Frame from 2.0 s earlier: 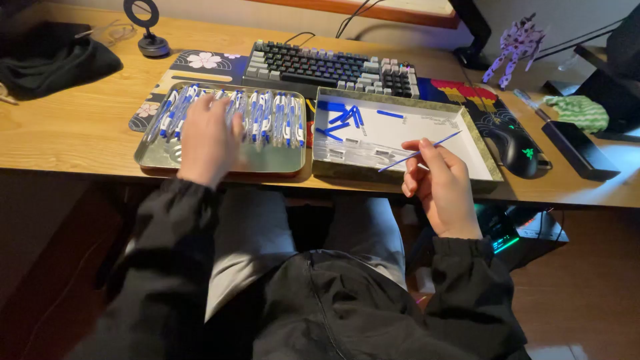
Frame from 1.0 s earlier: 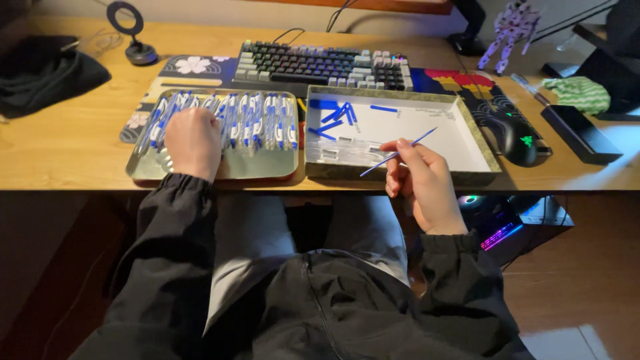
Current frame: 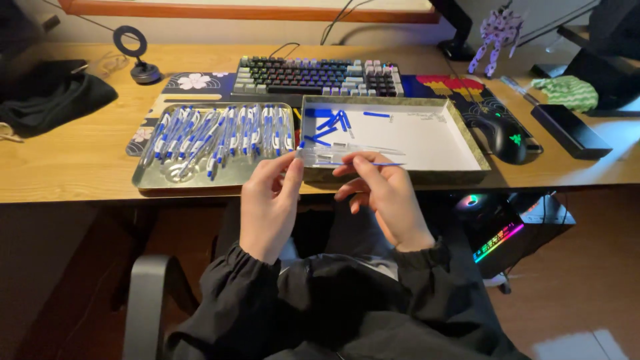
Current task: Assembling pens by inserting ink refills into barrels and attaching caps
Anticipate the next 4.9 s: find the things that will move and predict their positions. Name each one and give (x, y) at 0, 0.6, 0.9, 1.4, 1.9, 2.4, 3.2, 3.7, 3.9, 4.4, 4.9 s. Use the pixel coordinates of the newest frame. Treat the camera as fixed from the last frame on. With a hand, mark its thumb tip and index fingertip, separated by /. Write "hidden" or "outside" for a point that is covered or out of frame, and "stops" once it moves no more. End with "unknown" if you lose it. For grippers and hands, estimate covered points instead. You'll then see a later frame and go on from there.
thin blue ink refill: (362, 165) (348, 178) (343, 176) (352, 171) (339, 178) (333, 188) (335, 180) (331, 191) (327, 202) (333, 186) (340, 178)
clear pen barrel with white clip: (299, 170) (295, 180) (291, 181) (291, 185) (293, 191) (298, 189) (299, 184) (293, 181) (300, 185) stops
blue pen plunger: (301, 147) (303, 150) (295, 141) (295, 141) (281, 143) (270, 153) (267, 148) (264, 149) (287, 145) (264, 148) (274, 145)
left hand: (297, 164)/(297, 155) (307, 172)/(296, 155) (292, 166)/(293, 154) (296, 167)/(292, 154) (297, 166)/(290, 155) (292, 166)/(283, 160) (294, 166)/(283, 155) (293, 166)/(278, 153) (307, 172)/(292, 155) (290, 167)/(279, 158) (298, 168)/(290, 154)
right hand: (356, 160)/(343, 161) (332, 174)/(318, 175) (335, 172)/(321, 172) (342, 167)/(328, 159) (330, 174)/(315, 171) (320, 187)/(307, 176) (325, 179)/(312, 174) (318, 187)/(305, 180) (310, 202)/(298, 196) (323, 183)/(310, 179) (331, 174)/(317, 172)

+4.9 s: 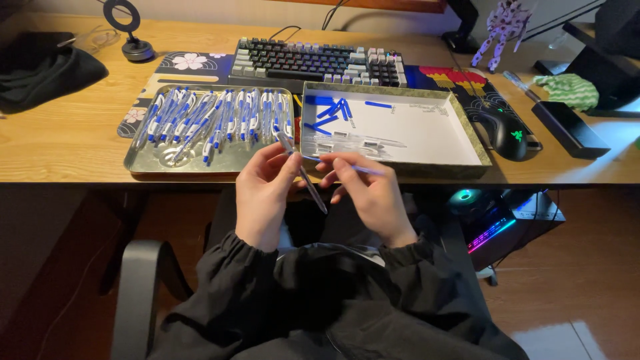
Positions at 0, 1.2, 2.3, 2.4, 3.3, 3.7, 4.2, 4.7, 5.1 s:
thin blue ink refill: (345, 166) (336, 180) (376, 146) (348, 165) (432, 138) (426, 146) (417, 148) (398, 153) (359, 180)
clear pen barrel with white clip: (303, 174) (297, 178) (324, 177) (321, 182) (338, 196) (332, 189) (330, 188) (320, 192) (311, 168)
blue pen plunger: (277, 130) (276, 134) (330, 150) (325, 151) (392, 141) (401, 150) (395, 149) hidden hidden
left hand: (301, 154)/(293, 140) (296, 158)/(289, 148) (334, 178)/(331, 166) (332, 179)/(329, 168) (344, 200)/(343, 193) (338, 194)/(339, 189) (334, 191)/(335, 186) (325, 178)/(324, 165) (299, 159)/(287, 147)
right hand: (336, 162)/(321, 159) (320, 172)/(306, 168) (362, 145)/(343, 152) (337, 166)/(324, 156) (404, 126)/(398, 124) (403, 138)/(401, 137) (393, 155)/(392, 149) (368, 158)/(363, 157) (337, 197)/(327, 192)

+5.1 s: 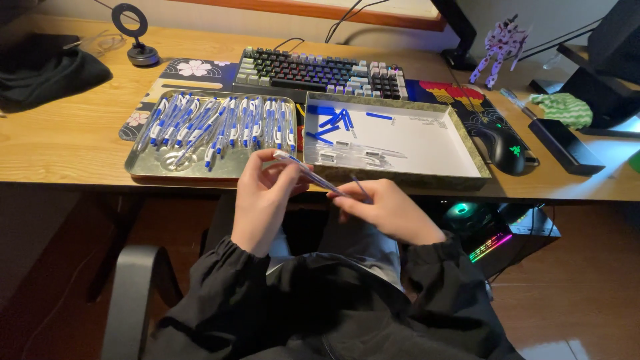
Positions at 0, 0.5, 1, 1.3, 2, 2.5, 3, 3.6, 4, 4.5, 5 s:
thin blue ink refill: (360, 189) (432, 158) (402, 155) (457, 119) (404, 112) (411, 118) (451, 101) (431, 107) (392, 129) (452, 112) (476, 148)
clear pen barrel with white clip: (312, 176) (361, 165) (365, 147) (420, 105) (380, 126) stops
thin blue ink refill: (314, 177) (358, 166) (363, 151) (359, 173) (358, 156) (346, 153) (348, 152) (342, 147) (343, 148) (411, 107) (452, 162)
left hand: (301, 166)/(289, 154) (328, 179)/(329, 176) (349, 200)/(354, 199) (347, 200)/(354, 198) (341, 195)/(347, 191) (331, 189)/(337, 186) (332, 191)/(336, 188) (330, 187)/(334, 185) (331, 189)/(335, 185) (338, 196)/(343, 193) (332, 190)/(341, 198)
right hand: (338, 205)/(327, 200) (387, 160)/(382, 151) (360, 145)/(351, 145) (412, 103)/(402, 100) (382, 128)/(388, 114) (369, 118)/(362, 115) (428, 119)/(426, 121) (399, 115)/(395, 114) (353, 137)/(348, 131) (407, 115)/(408, 107) (451, 163)/(447, 159)

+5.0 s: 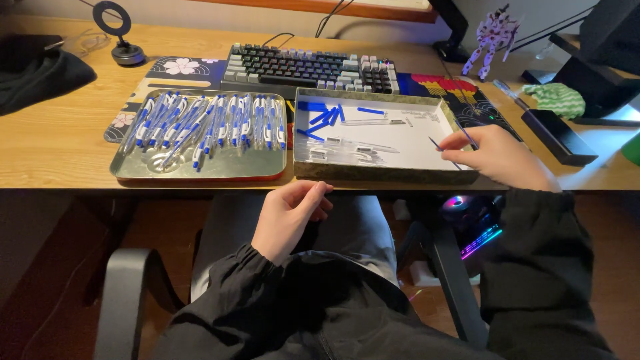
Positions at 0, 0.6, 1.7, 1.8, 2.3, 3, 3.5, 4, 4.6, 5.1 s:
thin blue ink refill: (469, 139) (471, 133) (370, 151) (369, 151) (361, 153) (366, 149) (371, 148) (381, 149) (357, 154) (343, 164)
clear pen barrel with white clip: hidden hidden hidden hidden (189, 117) (316, 141) (331, 166) (332, 167) (291, 163) (303, 176)
blue pen plunger: hidden hidden hidden hidden hidden hidden hidden (288, 188) (244, 137) (267, 142)
left hand: (324, 186)/(333, 193) (324, 187)/(334, 196) (255, 148)/(259, 138) (242, 137)/(244, 129) (218, 145)/(205, 140) (287, 157)/(293, 148) (315, 184)/(322, 164) (321, 188)/(322, 160) (278, 145)/(280, 148) (294, 155)/(293, 158)
right hand: (444, 155)/(440, 151) (443, 150)/(437, 147) (370, 142)/(346, 147) (370, 141)/(346, 147) (365, 143)/(339, 150) (368, 139)/(342, 138) (371, 136)/(350, 145) (380, 132)/(360, 146) (347, 153)/(335, 145) (330, 158)/(315, 157)

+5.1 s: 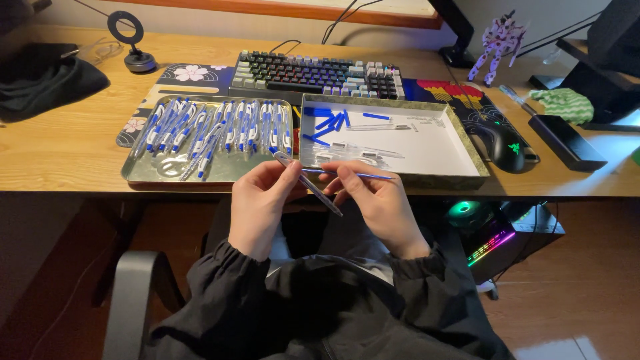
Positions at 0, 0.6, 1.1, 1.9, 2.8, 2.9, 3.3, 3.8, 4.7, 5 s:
thin blue ink refill: (348, 174) (359, 171) (381, 163) (391, 168) (380, 166) (374, 169) (369, 171) (367, 171) (366, 179) (415, 160)
clear pen barrel with white clip: (309, 185) (319, 184) (320, 195) (330, 204) (322, 214) (320, 215) (320, 216) (321, 203) (298, 174) (333, 163)
blue pen plunger: (274, 151) (296, 149) (312, 154) (345, 178) hidden hidden hidden hidden hidden hidden
thin blue ink refill: hidden hidden hidden hidden hidden hidden hidden hidden (300, 176) (336, 164)
left hand: (300, 164)/(299, 167) (326, 174)/(323, 164) (327, 186)/(324, 177) (335, 209)/(335, 199) (330, 209)/(332, 204) (329, 208)/(331, 203) (328, 206)/(331, 202) (323, 201)/(325, 194) (277, 167)/(264, 145) (288, 172)/(294, 161)
right hand: (336, 167)/(320, 166) (345, 167)/(329, 168) (382, 148)/(359, 164) (349, 170)/(349, 162) (361, 168)/(360, 163) (356, 169)/(354, 165) (353, 170)/(348, 166) (351, 175)/(347, 166) (340, 197)/(331, 179) (372, 157)/(369, 151)

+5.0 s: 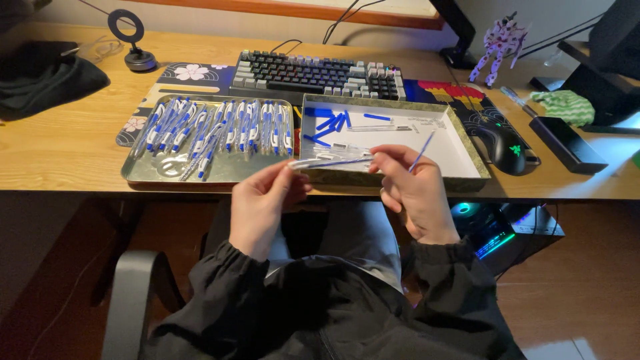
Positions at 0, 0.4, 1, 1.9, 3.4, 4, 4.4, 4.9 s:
thin blue ink refill: (417, 159) (412, 159) (446, 158) (478, 146) (403, 161) (428, 136) (392, 125) (401, 126)
clear pen barrel with white clip: (335, 162) (368, 157) (397, 145) (440, 128) (377, 152) (404, 130) (372, 129) (364, 127)
thin blue ink refill: (338, 163) (365, 163) (363, 211) (357, 193) (347, 183) (348, 182) (344, 180) (343, 179)
left hand: (290, 170)/(296, 159) (350, 204)/(354, 200) (356, 238)/(358, 230) (352, 229)/(356, 221) (346, 221)/(350, 216) stops
right hand: (374, 156)/(372, 150) (369, 153)/(362, 149) (397, 145)/(391, 138) (443, 142)/(439, 125) (363, 168)/(372, 143) (399, 141)/(398, 117) (377, 144)/(377, 135) (375, 130)/(371, 130)

